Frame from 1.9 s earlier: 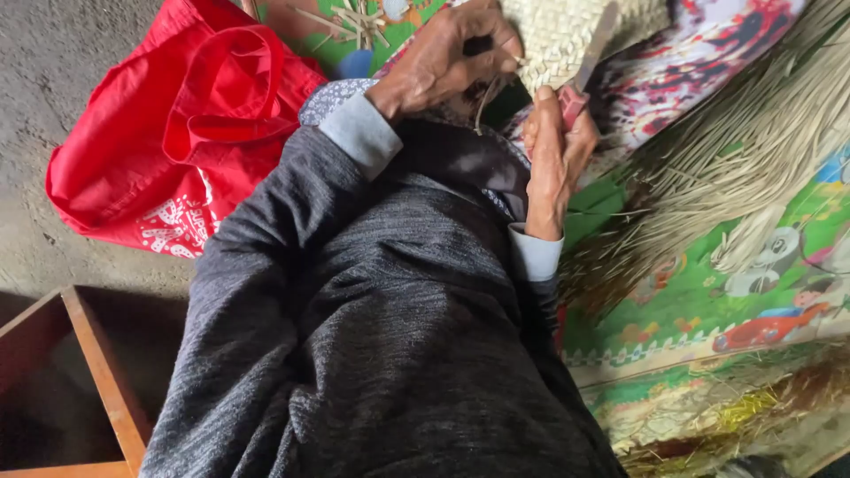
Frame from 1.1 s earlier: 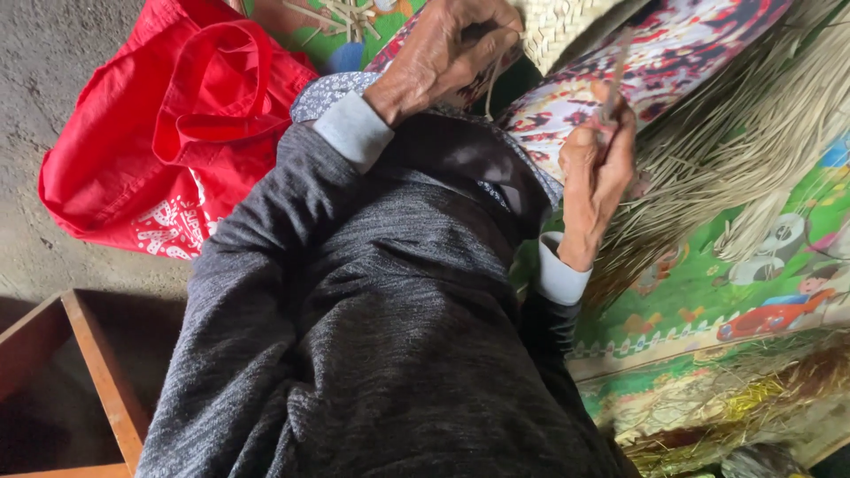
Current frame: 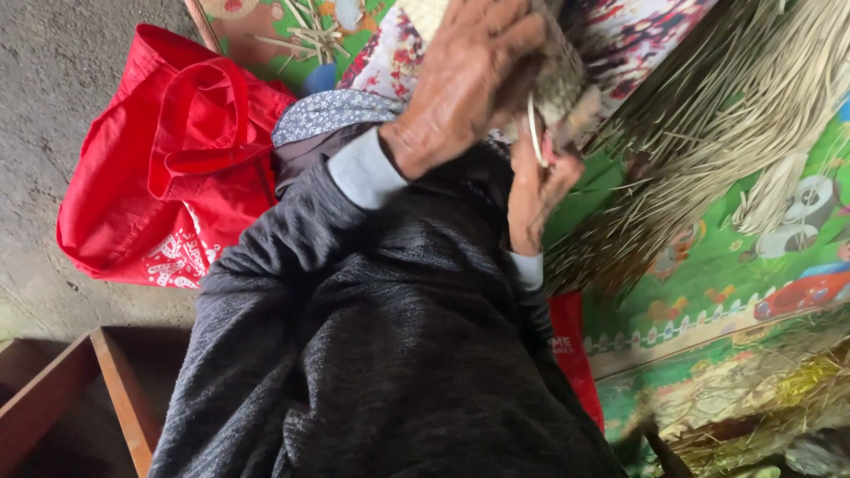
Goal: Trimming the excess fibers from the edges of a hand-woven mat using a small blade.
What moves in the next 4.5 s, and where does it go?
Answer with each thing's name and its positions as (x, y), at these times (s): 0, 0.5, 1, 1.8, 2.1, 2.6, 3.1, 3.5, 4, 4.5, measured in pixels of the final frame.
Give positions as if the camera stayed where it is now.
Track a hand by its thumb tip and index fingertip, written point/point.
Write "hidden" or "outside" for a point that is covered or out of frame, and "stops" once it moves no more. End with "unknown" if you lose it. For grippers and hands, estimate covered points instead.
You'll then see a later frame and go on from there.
small knife with pink handle: (563, 135) (537, 86) (516, 105) (517, 101) (508, 101) (508, 100) (503, 90) (498, 82) (500, 67) (500, 65)
hand-woven straw mat: (525, 46) (492, 27) (487, 42) (481, 45) (481, 46) (479, 44) (476, 40) (481, 41) (457, 43) (457, 43)
left hand: (531, 61)/(532, 55) (484, 28)/(480, 40) (466, 55)/(463, 60) (464, 41)/(459, 53) (464, 40)/(454, 55) (461, 37)/(449, 56) (458, 31)/(451, 54) (468, 43)/(459, 58) (423, 31)/(417, 35) (392, 22)/(374, 15)
right hand: (522, 120)/(523, 170) (517, 100)/(523, 128) (517, 125)/(507, 109) (519, 124)/(527, 90) (515, 125)/(519, 89) (516, 122)/(518, 88) (505, 106)/(513, 96) (497, 93)/(507, 90) (506, 85)/(506, 83) (508, 82)/(506, 77)

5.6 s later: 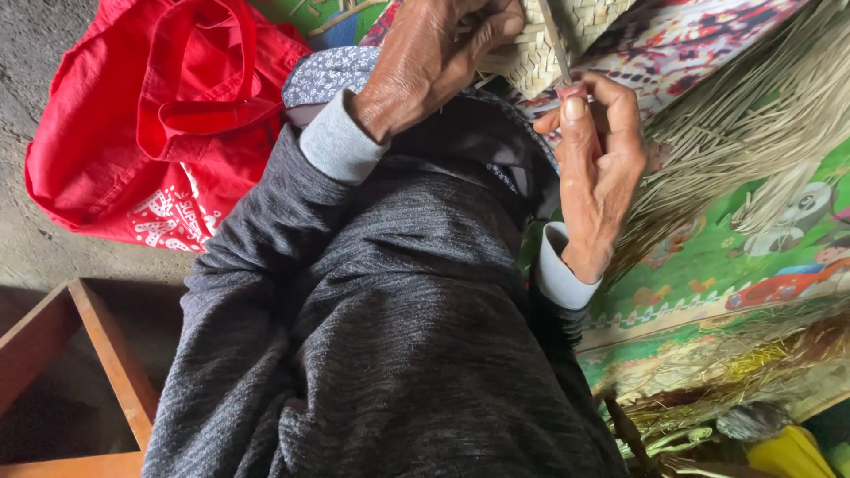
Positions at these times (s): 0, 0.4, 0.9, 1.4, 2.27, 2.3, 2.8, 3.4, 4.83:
small knife with pink handle: (567, 80) (565, 77) (565, 76) (565, 76) (555, 75) (555, 75) (565, 53) (552, 60) (564, 70)
left hand: (520, 17)/(510, 30) (521, 13)/(508, 35) (522, 14)/(508, 25) (520, 12)/(509, 18) (517, 15)/(507, 20) (516, 16)/(507, 20) (521, 18)/(526, 37) (484, 36)/(471, 15) (517, 3)/(506, 29)
right hand: (576, 100)/(569, 88) (575, 100)/(568, 88) (577, 98)/(570, 80) (576, 97)/(569, 79) (562, 94)/(561, 88) (561, 94)/(559, 89) (564, 72)/(568, 81) (559, 82)/(548, 85) (575, 95)/(561, 98)

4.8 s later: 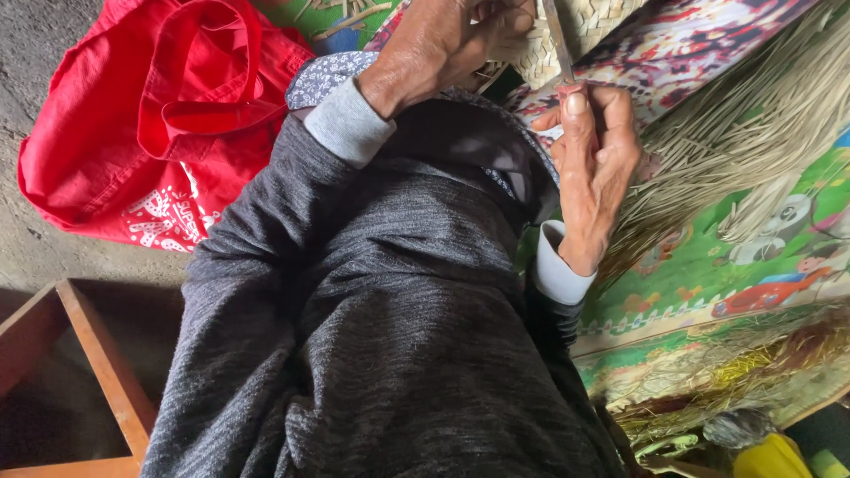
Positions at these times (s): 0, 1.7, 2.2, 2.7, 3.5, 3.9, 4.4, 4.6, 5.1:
small knife with pink handle: (567, 74) (571, 59) (559, 45) (561, 46) (586, 58) (579, 58) (609, 91) (563, 86) (561, 89)
hand-woven straw mat: (552, 27) (557, 24) (533, 20) (533, 20) (573, 6) (575, 7) (591, 30) (543, 15) (539, 28)
right hand: (578, 98)/(563, 101) (581, 77)/(576, 83) (568, 65)/(560, 71) (572, 63)/(559, 67) (542, 66)/(569, 119) (542, 65)/(571, 118) (557, 92)/(567, 126) (530, 83)/(540, 127) (544, 112)/(559, 89)

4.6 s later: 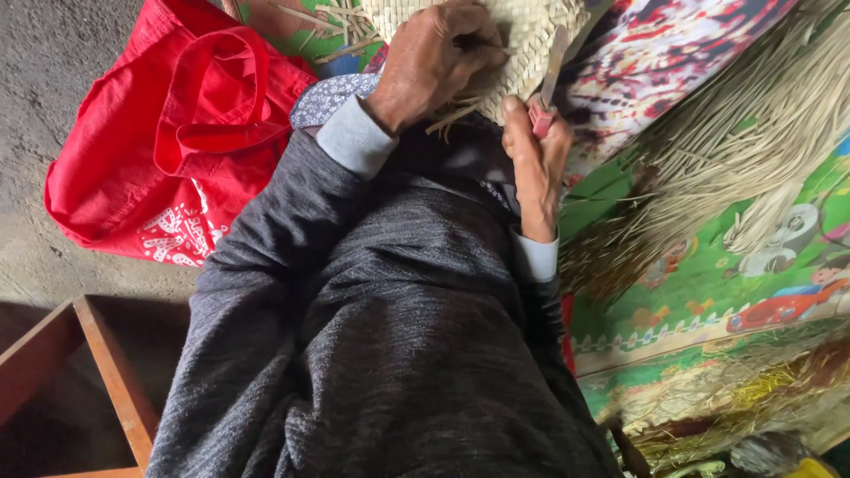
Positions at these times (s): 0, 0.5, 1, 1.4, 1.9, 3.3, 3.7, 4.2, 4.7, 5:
small knife with pink handle: (545, 98) (540, 100) (546, 106) (541, 105) (538, 102) (530, 91) (531, 97) (528, 92) (532, 98) (538, 92)
hand-woven straw mat: (518, 35) (515, 46) (509, 55) (510, 57) (504, 58) (510, 55) (511, 54) (513, 55) (525, 50) (497, 57)
left hand: (501, 54)/(496, 50) (499, 52)/(499, 57) (497, 55)/(492, 64) (498, 53)/(492, 66) (494, 54)/(484, 65) (491, 56)/(489, 64) (491, 54)/(484, 61) (490, 54)/(491, 67) (510, 64)/(498, 77) (391, 17)/(374, 27)
right hand: (513, 97)/(526, 138) (524, 121)/(539, 101) (550, 132)/(555, 114) (546, 129)/(545, 118) (543, 127)/(548, 109) (533, 109)/(535, 98) (533, 122)/(544, 104) (527, 113)/(533, 100) (528, 117)/(537, 97) (541, 116)/(537, 106)

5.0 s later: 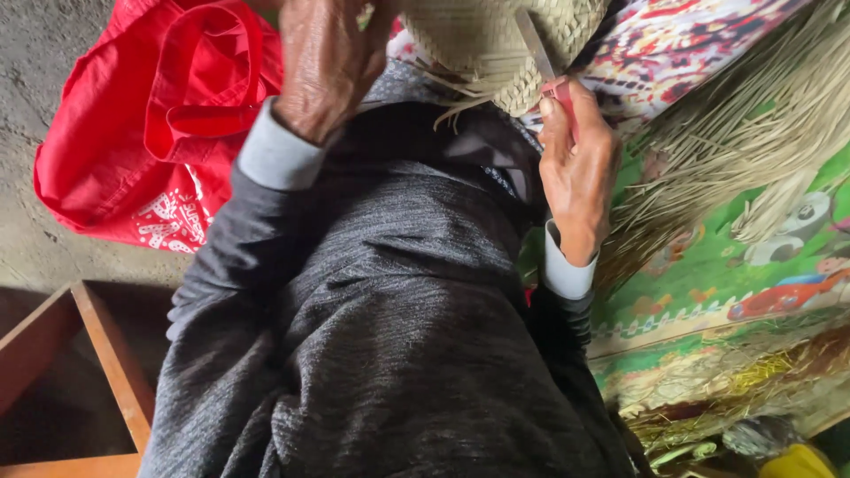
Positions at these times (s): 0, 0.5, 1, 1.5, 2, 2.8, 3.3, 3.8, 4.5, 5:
small knife with pink handle: (550, 77) (564, 76) (565, 63) (580, 51) (589, 41) (609, 89) (573, 111) (563, 103) (559, 103) (549, 96)
hand-woven straw mat: (505, 37) (505, 37) (517, 42) (523, 40) (539, 37) (532, 44) stops
left hand: outside/(374, 3) (434, 38)/(432, 45) (494, 70)/(481, 42) (506, 69)/(487, 55) (506, 59)/(506, 47) (502, 49)/(507, 48) (498, 42)/(506, 40) (499, 46)/(505, 43) (495, 43)/(501, 44) (507, 51)/(504, 55)
right hand: (553, 103)/(549, 92) (569, 99)/(556, 89) (576, 85)/(555, 85) (609, 78)/(552, 61) (593, 76)/(565, 64) (628, 119)/(592, 110) (586, 133)/(572, 124) (576, 122)/(565, 116) (572, 121)/(563, 117) (557, 114)/(552, 110)

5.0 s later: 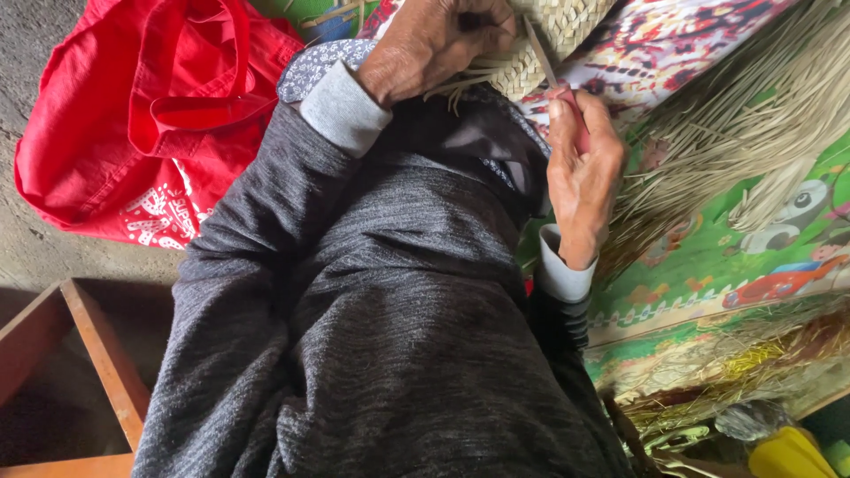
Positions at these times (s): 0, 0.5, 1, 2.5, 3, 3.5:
small knife with pink handle: (554, 85) (558, 88) (570, 88) (616, 34) (597, 33) (584, 86)
hand-woven straw mat: (537, 29) (516, 36) (516, 36) (526, 7) (528, 12) (540, 4)
left hand: (510, 37)/(507, 42) (389, 47)/(400, 49) (448, 35)/(441, 36) (495, 60)/(486, 33) (495, 31)/(487, 35) outside/(502, 11)
right hand: (561, 103)/(556, 99) (569, 109)/(552, 99) (581, 110)/(561, 107) (557, 43)/(568, 74) (545, 44)/(552, 72) (580, 118)/(573, 107)

